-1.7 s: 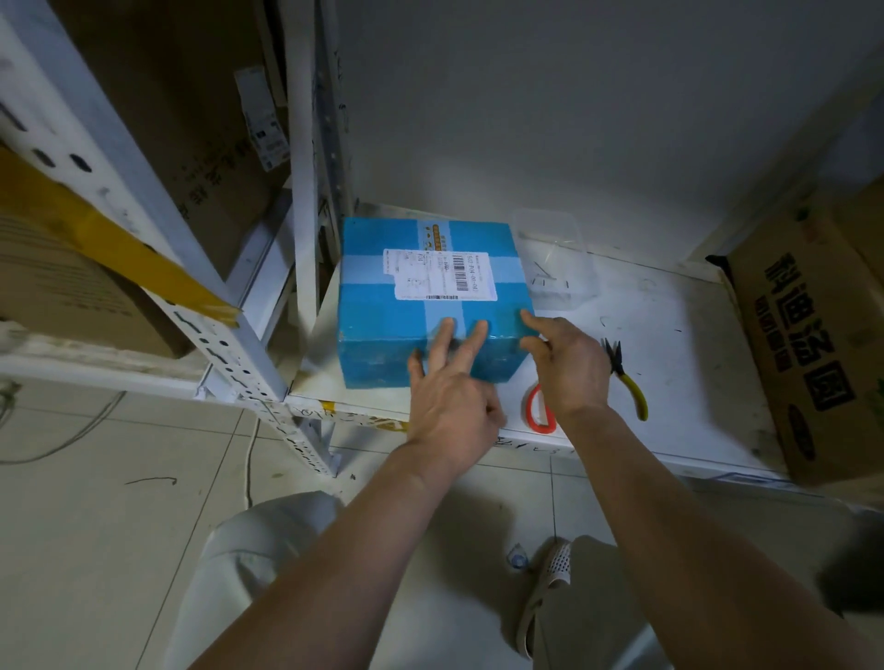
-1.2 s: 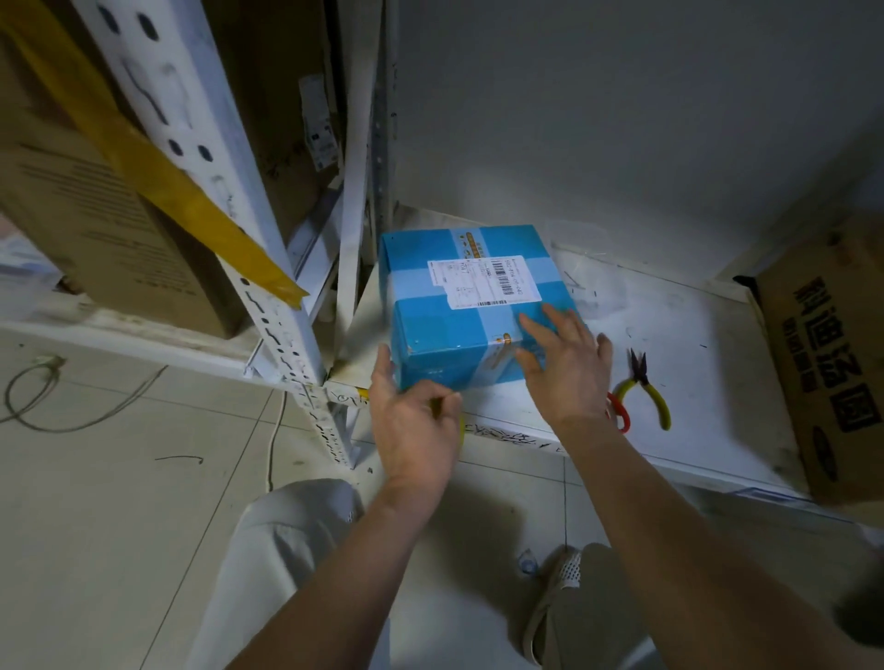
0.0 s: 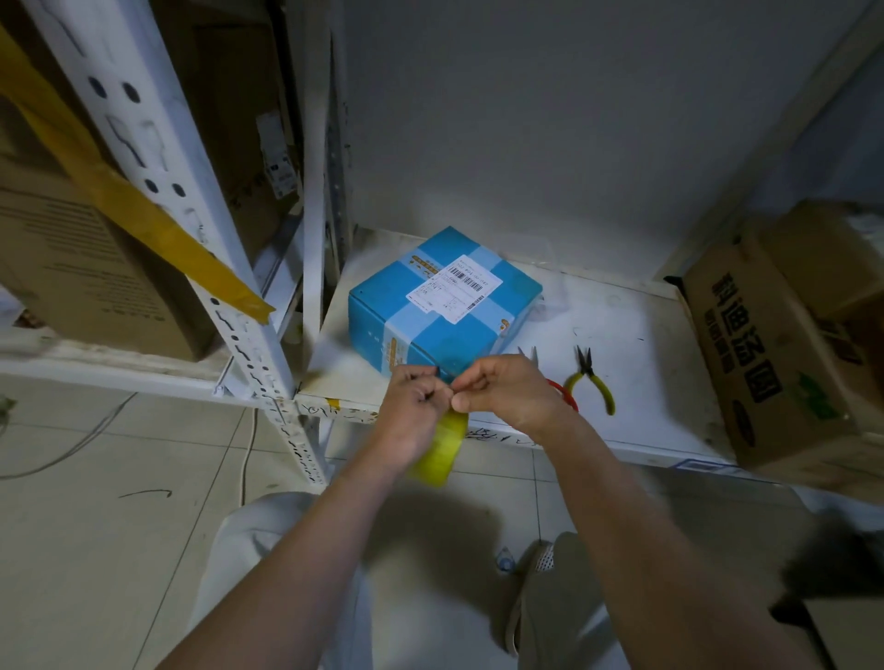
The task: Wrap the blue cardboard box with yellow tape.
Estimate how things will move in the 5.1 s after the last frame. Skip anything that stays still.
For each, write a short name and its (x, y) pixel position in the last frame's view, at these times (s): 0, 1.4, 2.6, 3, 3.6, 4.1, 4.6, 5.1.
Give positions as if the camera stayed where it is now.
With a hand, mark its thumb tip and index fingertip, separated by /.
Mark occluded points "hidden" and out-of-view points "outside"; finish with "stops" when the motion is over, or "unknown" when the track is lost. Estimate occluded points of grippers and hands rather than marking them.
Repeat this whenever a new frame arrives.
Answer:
yellow tape roll: (441, 449) (407, 413) (407, 412) (407, 412) (428, 417) (423, 416) (414, 426) (415, 426)
left hand: (447, 390)/(453, 399) (439, 365)/(421, 356) (442, 374)/(428, 368) (447, 375)/(434, 370) (458, 377)/(453, 373) (441, 396)/(440, 386) (437, 392)/(414, 377) (448, 401)/(430, 374)
right hand: (450, 411)/(450, 392) (458, 333)/(467, 331) (456, 337)/(462, 340) (457, 326)/(475, 327) (460, 319)/(470, 315) (448, 351)/(453, 333) (427, 372)/(455, 334) (469, 346)/(484, 328)

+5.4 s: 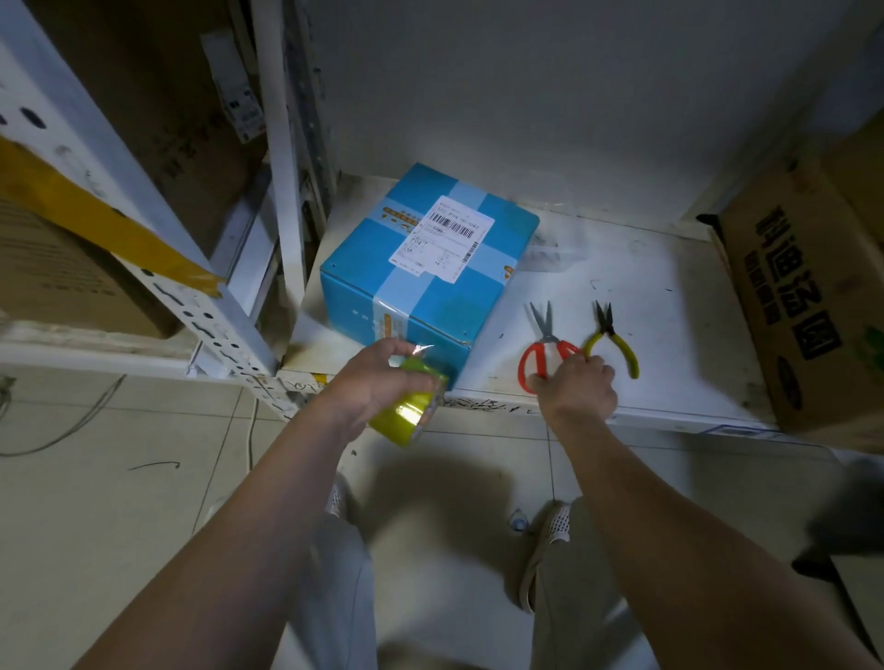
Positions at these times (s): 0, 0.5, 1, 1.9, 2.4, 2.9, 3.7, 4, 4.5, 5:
blue cardboard box: (427, 267) (427, 267) (427, 267) (427, 267) (427, 267) (427, 267) (432, 276) (426, 268) (432, 268) (437, 282)
yellow tape roll: (409, 405) (413, 403) (402, 420) (403, 423) (386, 422) (390, 417) hidden hidden hidden (402, 406)
red-handled scissors: (548, 348) (519, 264) (439, 277) (469, 401) (460, 397) (513, 431) (539, 385) stops
left hand: (440, 382)/(424, 350) (435, 374)/(430, 353) (433, 387)/(430, 373) (432, 368)/(423, 367) (424, 369)/(412, 368) (399, 390)/(395, 391) (385, 372)/(387, 384) (392, 372)/(391, 386) (400, 365)/(397, 372) (416, 391)/(409, 392)
right hand: (534, 372)/(575, 365) (496, 289)/(530, 273) (446, 310)/(476, 281) (463, 391)/(489, 409) (455, 400)/(478, 406) (505, 457)/(530, 437) (413, 349)/(465, 297) (409, 354)/(470, 301) (429, 340)/(472, 302) (518, 353)/(506, 295)

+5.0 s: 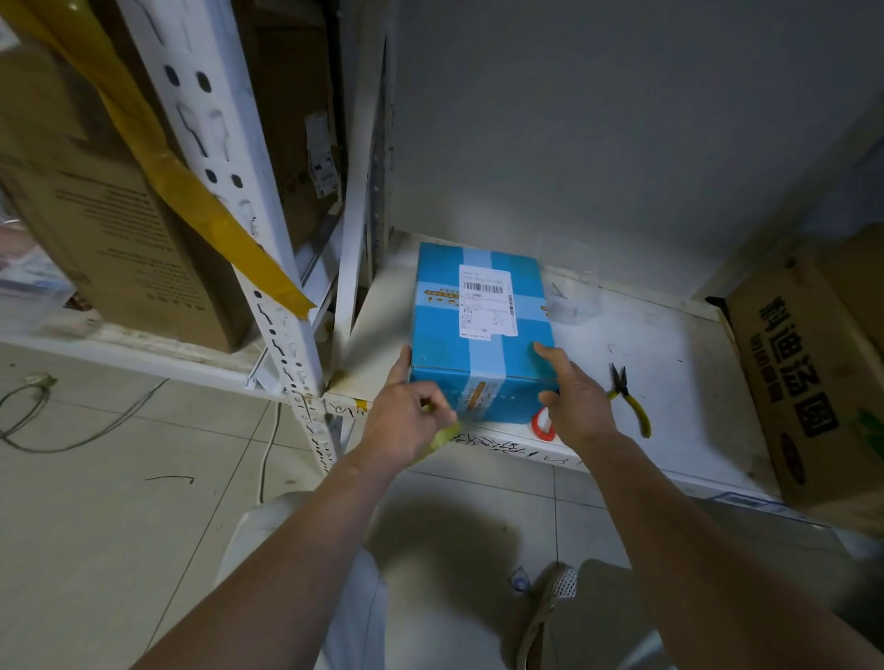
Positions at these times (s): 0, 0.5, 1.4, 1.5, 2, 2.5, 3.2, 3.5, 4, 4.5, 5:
yellow tape roll: (442, 432) (473, 472) (465, 479) (470, 478) (460, 450) (428, 428) (428, 425) (430, 427) (429, 430) (428, 427) (419, 428)
left hand: (455, 421)/(451, 421) (491, 456)/(485, 458) (488, 425)/(488, 425) (491, 429)/(485, 421) (489, 435)/(488, 429) (468, 382)/(453, 385) (465, 371)/(431, 387) (469, 375)/(435, 384) (467, 378)/(431, 389) (469, 392)/(435, 395) (463, 402)/(439, 393)
right hand: (544, 399)/(537, 347) (559, 369)/(561, 340) (481, 425)/(489, 420) (477, 414)/(484, 410) (481, 384)/(490, 382) (494, 355)/(498, 357) (491, 355)/(516, 351) (495, 357)/(512, 358) (490, 359)/(509, 353) (492, 360)/(508, 337) (458, 364)/(512, 343)

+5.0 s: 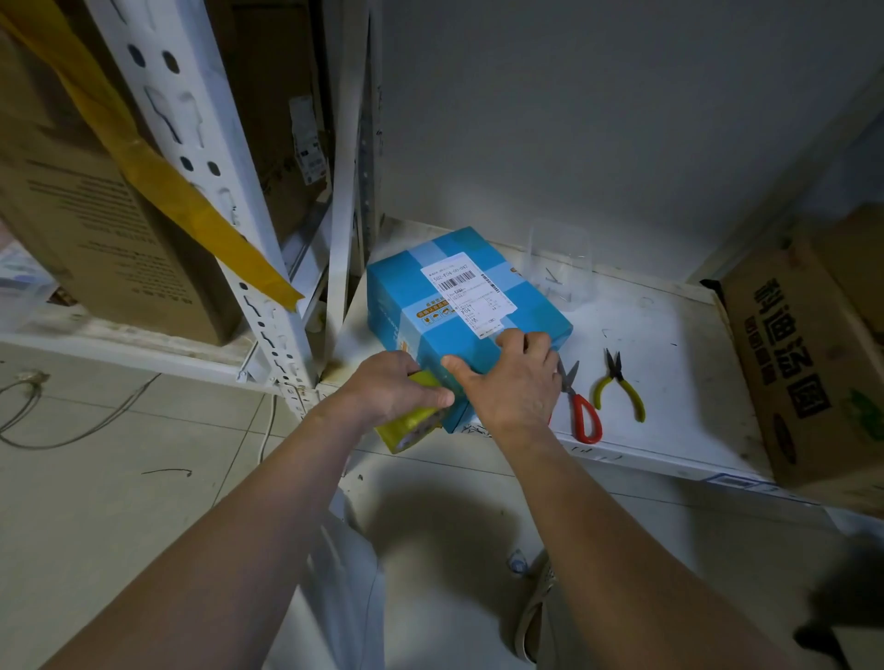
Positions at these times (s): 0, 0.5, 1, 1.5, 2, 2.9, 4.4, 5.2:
blue cardboard box: (466, 314) (444, 312) stops
yellow tape roll: (412, 417) (475, 426) (475, 439) (470, 434) (468, 438) (462, 465) (456, 462) hidden
red-handled scissors: (575, 401) (575, 401) (575, 401) (575, 401) (562, 394) (514, 339) (542, 428) (561, 475)
left hand: (456, 390)/(432, 382) (513, 409)/(489, 381) (499, 414)/(492, 410) (487, 416)/(482, 391) (486, 405)/(479, 386) (486, 422)/(477, 415) (493, 409)/(475, 412) (429, 429)/(421, 436)
right hand: (451, 352)/(505, 330) (498, 337)/(495, 316) (478, 378)/(499, 320) (569, 373)/(578, 366) (540, 405)/(563, 417) (492, 360)/(523, 344) (522, 431)/(541, 443) (539, 490)/(570, 479)

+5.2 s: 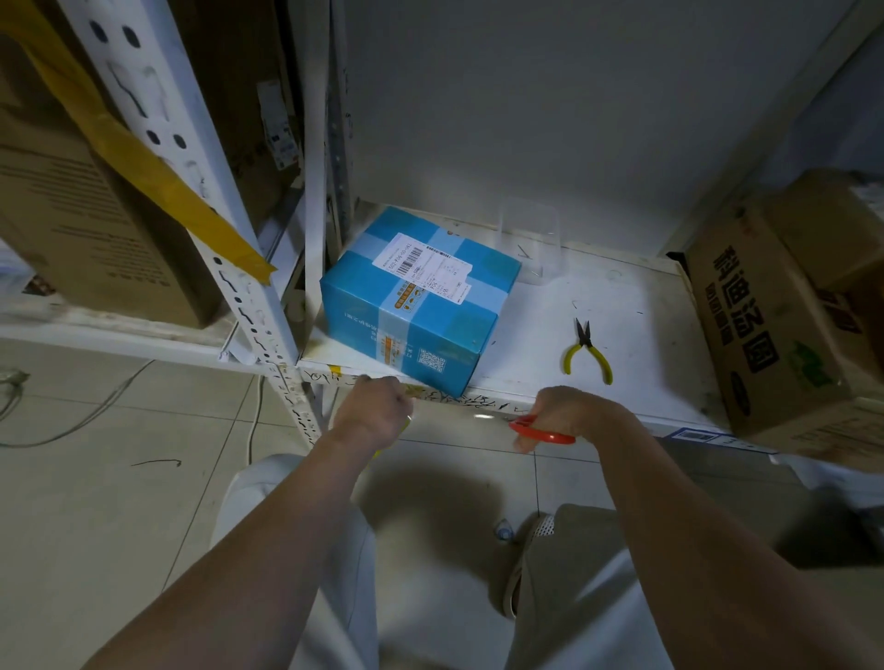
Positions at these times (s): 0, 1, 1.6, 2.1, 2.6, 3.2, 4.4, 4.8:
blue cardboard box: (418, 297) (420, 297) (420, 295) (426, 298) (440, 299) stops
yellow tape roll: hidden hidden hidden (436, 393) (410, 404) (418, 440) (380, 414) (393, 407)
red-handled scissors: (528, 428) (543, 368) stops
left hand: (405, 395)/(399, 403) (409, 379)/(417, 390) (415, 380)/(422, 390) (437, 380)/(444, 388) (412, 398)/(415, 403) (428, 406)/(431, 411) (418, 380)/(407, 378) (423, 351)/(399, 348)
right hand: (511, 446)/(539, 435) (450, 344)/(479, 308) (444, 349)/(478, 311) (502, 345)/(504, 302) (508, 324)/(516, 296) (474, 327)/(478, 337) (437, 335)/(439, 336) (446, 324)/(454, 319)

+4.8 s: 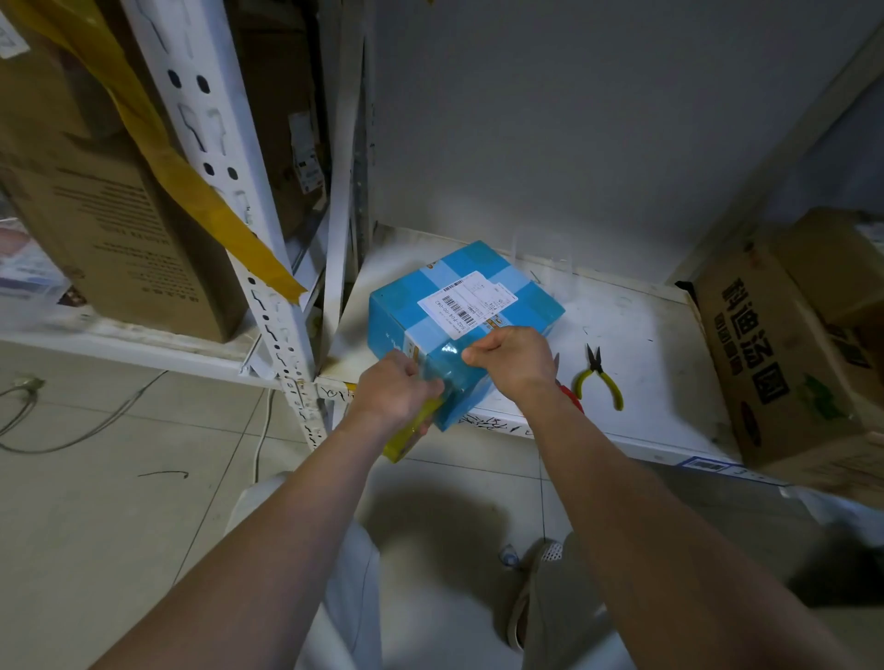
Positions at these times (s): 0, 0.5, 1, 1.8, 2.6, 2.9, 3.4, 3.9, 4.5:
blue cardboard box: (464, 325) (464, 325) (464, 325) (464, 325) (460, 322) (450, 312) (446, 315) (446, 315) (449, 307)
yellow tape roll: (412, 427) (412, 423) (411, 426) (410, 418) (408, 430) (434, 431) (440, 430) (437, 433) (455, 421)
left hand: (443, 373)/(419, 369) (447, 379)/(430, 376) (446, 384)/(438, 382) (449, 376)/(439, 378) (443, 398)/(438, 395) (467, 395)/(456, 390) (469, 406)/(458, 392) (470, 417)/(458, 391) (479, 407)/(466, 383)
right hand: (464, 347)/(472, 342) (468, 346)/(474, 347) (465, 352)/(485, 346) (465, 350)/(489, 349) (460, 348)/(490, 318) (481, 328)/(488, 315) (475, 351)/(472, 327) (445, 377)/(477, 324) (537, 401)/(571, 401)

